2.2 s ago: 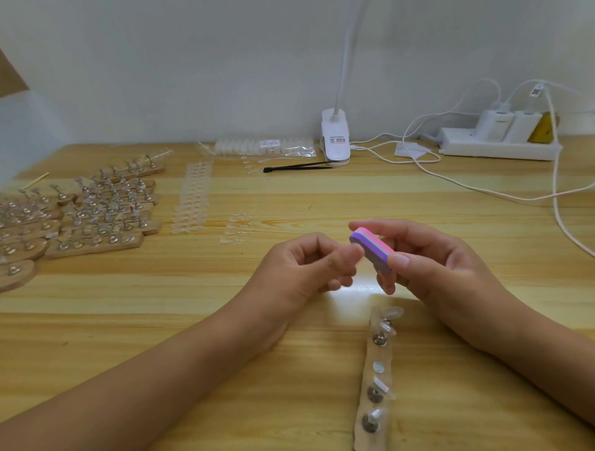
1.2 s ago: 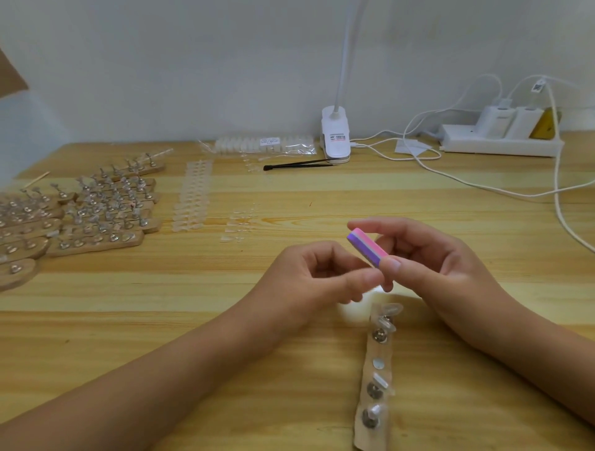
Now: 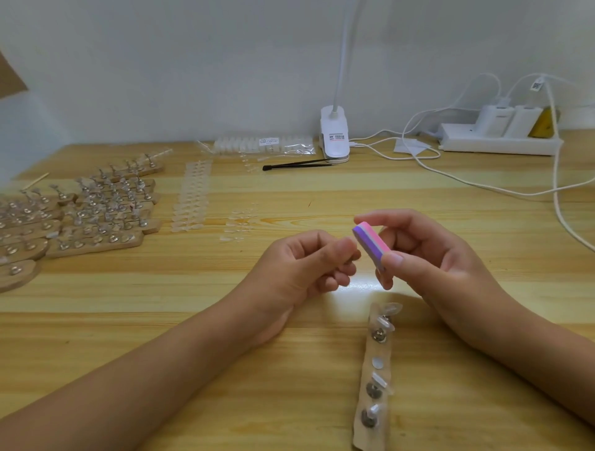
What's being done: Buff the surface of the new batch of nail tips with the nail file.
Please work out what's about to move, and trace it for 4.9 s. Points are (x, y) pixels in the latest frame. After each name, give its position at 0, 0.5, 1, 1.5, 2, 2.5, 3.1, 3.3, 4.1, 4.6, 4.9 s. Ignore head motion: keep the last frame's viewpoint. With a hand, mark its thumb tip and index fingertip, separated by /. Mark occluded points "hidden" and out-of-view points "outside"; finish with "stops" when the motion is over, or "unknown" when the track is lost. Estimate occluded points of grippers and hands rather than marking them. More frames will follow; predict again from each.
pink and purple nail buffer block: (372, 244) (379, 246) (372, 260) (393, 229) (377, 241) (374, 245) stops
clear nail tip on metal stand: (355, 244) (355, 236) (348, 238) (358, 243) (355, 239) (355, 248) (371, 271) (357, 246) (351, 241) (353, 243) (361, 260)
left hand: (368, 245)/(358, 258) (349, 235)/(366, 231) (339, 225)/(355, 229) (355, 250)/(365, 232) (356, 245)/(363, 234) (362, 258)/(366, 248) (374, 280)/(380, 267) (363, 258)/(365, 251) (356, 252)/(362, 246) (359, 258)/(365, 252) (370, 268)/(373, 258)
right hand: (386, 255)/(356, 220) (378, 264)/(358, 212) (372, 273)/(348, 240) (393, 248)/(376, 189) (382, 257)/(370, 200) (378, 262)/(360, 222) (375, 262)/(358, 223) (377, 263)/(360, 225) (379, 265)/(361, 226) (376, 265)/(361, 227) (374, 265)/(361, 227)

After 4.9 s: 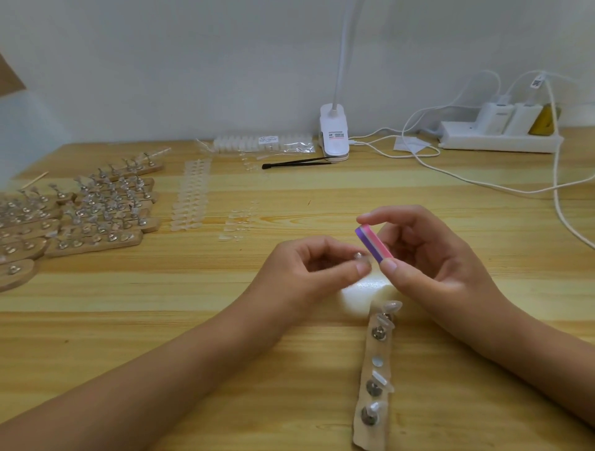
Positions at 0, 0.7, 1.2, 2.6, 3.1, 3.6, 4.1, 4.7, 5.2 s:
clear nail tip on metal stand: (361, 258) (366, 264) (360, 253) (368, 265) (356, 245) (349, 237) (351, 242) (371, 270) (365, 256)
left hand: (370, 266)/(373, 256) (370, 270)/(376, 260) (371, 265)/(372, 255) (373, 272)/(377, 264) (360, 254)/(366, 252) (356, 254)/(364, 254) (360, 256)/(364, 252) (374, 277)/(381, 269) (363, 255)/(369, 257)

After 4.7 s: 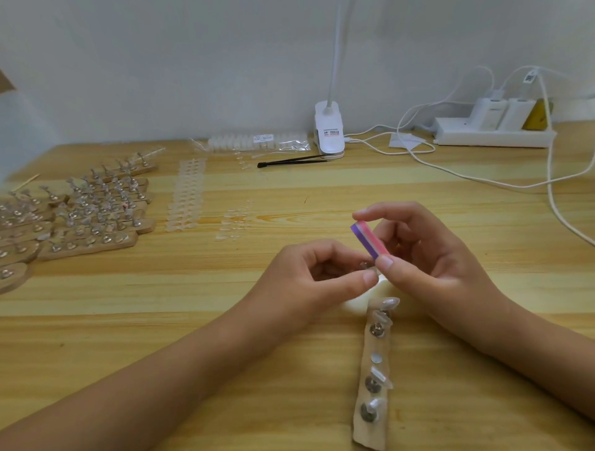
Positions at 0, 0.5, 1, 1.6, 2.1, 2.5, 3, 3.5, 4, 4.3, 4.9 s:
pink and purple nail buffer block: (370, 241) (372, 242) (371, 241) (369, 243) (369, 237) (367, 243) (365, 252) (372, 242) (379, 229) (357, 258) (367, 261)
clear nail tip on metal stand: (368, 267) (362, 253) (362, 256) (340, 230) (347, 240) (365, 261) (369, 266) (358, 256) (345, 233) (352, 233) (339, 221)
left hand: (371, 274)/(378, 266) (360, 252)/(366, 254) (367, 260)/(371, 255) (347, 235)/(354, 238) (356, 247)/(360, 242) (373, 270)/(374, 261) (371, 271)/(373, 259) (370, 265)/(369, 260) (352, 237)/(359, 238) (354, 237)/(360, 237) (347, 226)/(350, 229)
right hand: (375, 258)/(355, 220) (373, 263)/(359, 222) (374, 260)/(356, 220) (369, 264)/(356, 221) (377, 253)/(353, 213) (374, 256)/(347, 221) (376, 255)/(341, 234) (372, 264)/(356, 221) (379, 252)/(371, 209) (367, 253)/(357, 235) (374, 254)/(348, 231)

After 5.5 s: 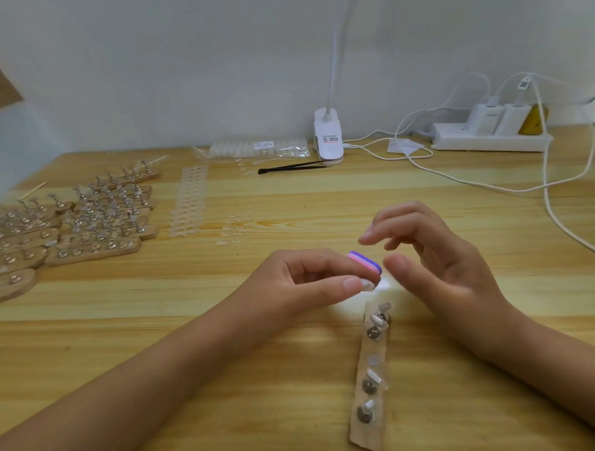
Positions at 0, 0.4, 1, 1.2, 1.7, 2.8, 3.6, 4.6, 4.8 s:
clear nail tip on metal stand: (370, 285) (354, 311) (390, 360) (395, 359) (407, 363) (363, 319) (360, 330) stops
clear nail tip on metal stand: (371, 382) (371, 382) (371, 382) (371, 382) (371, 382) (371, 382) (371, 382) (381, 287) (374, 270)
wooden strip holding nail stands: (370, 374) (370, 374) (370, 374) (370, 374) (373, 372) (361, 348) stops
left hand: (358, 280)/(377, 274) (357, 297)/(355, 302) (372, 339)/(377, 330) (375, 353)/(376, 340) (393, 361)/(388, 339) (335, 268)/(333, 272) (327, 301)/(327, 281) (342, 269)/(342, 284) (364, 269)/(369, 265)
right hand: (378, 257)/(362, 244) (386, 228)/(371, 229) (377, 232)/(368, 244) (374, 235)/(363, 246) (369, 238)/(358, 250) (368, 304)/(367, 295) (368, 346)/(341, 326) (381, 279)/(392, 274) (382, 267)/(384, 245)

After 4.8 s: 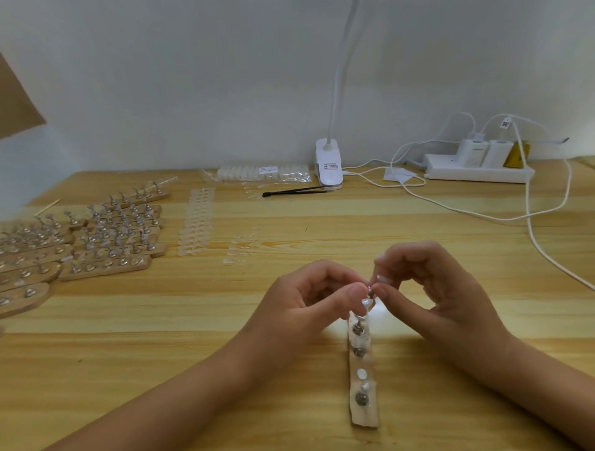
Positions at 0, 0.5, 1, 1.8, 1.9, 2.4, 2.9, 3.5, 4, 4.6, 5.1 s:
pink and purple nail buffer block: (363, 287) (363, 287) (362, 287) (369, 284) (368, 285) (363, 273) (367, 276) (360, 277) (370, 277) (373, 266) (365, 289)
clear nail tip on metal stand: (371, 291) (363, 285) (337, 262) (356, 280) (355, 280) (350, 276) (360, 295) (352, 286) (351, 281) (357, 292) (353, 286)
left hand: (362, 290)/(366, 287) (362, 287)/(367, 286) (340, 261)/(345, 266) (358, 282)/(367, 285) (353, 281)/(365, 285) (350, 278)/(347, 296) (362, 302)/(359, 303) (354, 290)/(349, 300) (354, 284)/(347, 296) (359, 294)/(353, 298) (355, 289)/(351, 295)
right hand: (378, 289)/(380, 268) (365, 288)/(363, 257) (371, 304)/(348, 274) (367, 306)/(382, 277) (365, 305)/(378, 275) (366, 298)/(359, 245) (370, 289)/(356, 245) (370, 283)/(350, 244) (367, 295)/(370, 247) (367, 287)/(377, 244) (354, 311)/(365, 264)

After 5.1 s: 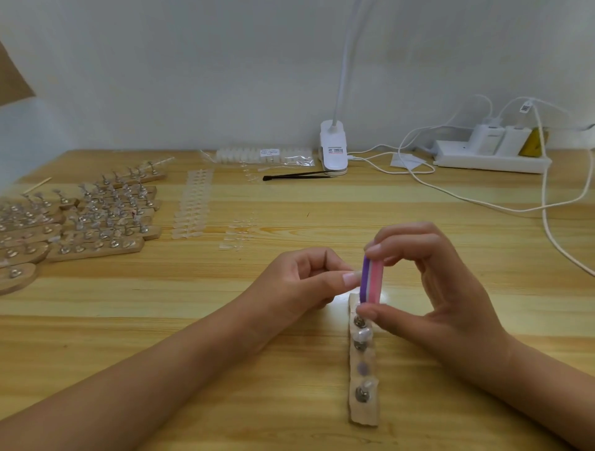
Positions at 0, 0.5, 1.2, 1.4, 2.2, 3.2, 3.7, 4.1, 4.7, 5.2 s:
pink and purple nail buffer block: (371, 280) (369, 268) (367, 260) (368, 266) (369, 265) (360, 256) (365, 261) (371, 244) (360, 274) (365, 270)
clear nail tip on metal stand: (358, 276) (354, 272) (358, 274) (348, 264) (347, 261) (360, 271) (352, 261) (350, 259) stops
left hand: (360, 279)/(355, 285) (356, 271)/(355, 285) (357, 273)/(350, 282) (352, 266)/(346, 279) (351, 267)/(341, 276) (362, 274)/(362, 278) (356, 263)/(344, 278) (352, 258)/(340, 275) (356, 263)/(357, 273) (355, 258)/(351, 275)
right hand: (358, 303)/(372, 253) (370, 292)/(363, 233) (373, 282)/(361, 227) (372, 286)/(360, 231) (372, 283)/(359, 231) (375, 268)/(346, 233) (373, 279)/(370, 226) (374, 266)/(375, 216) (359, 292)/(372, 241) (362, 296)/(377, 244)

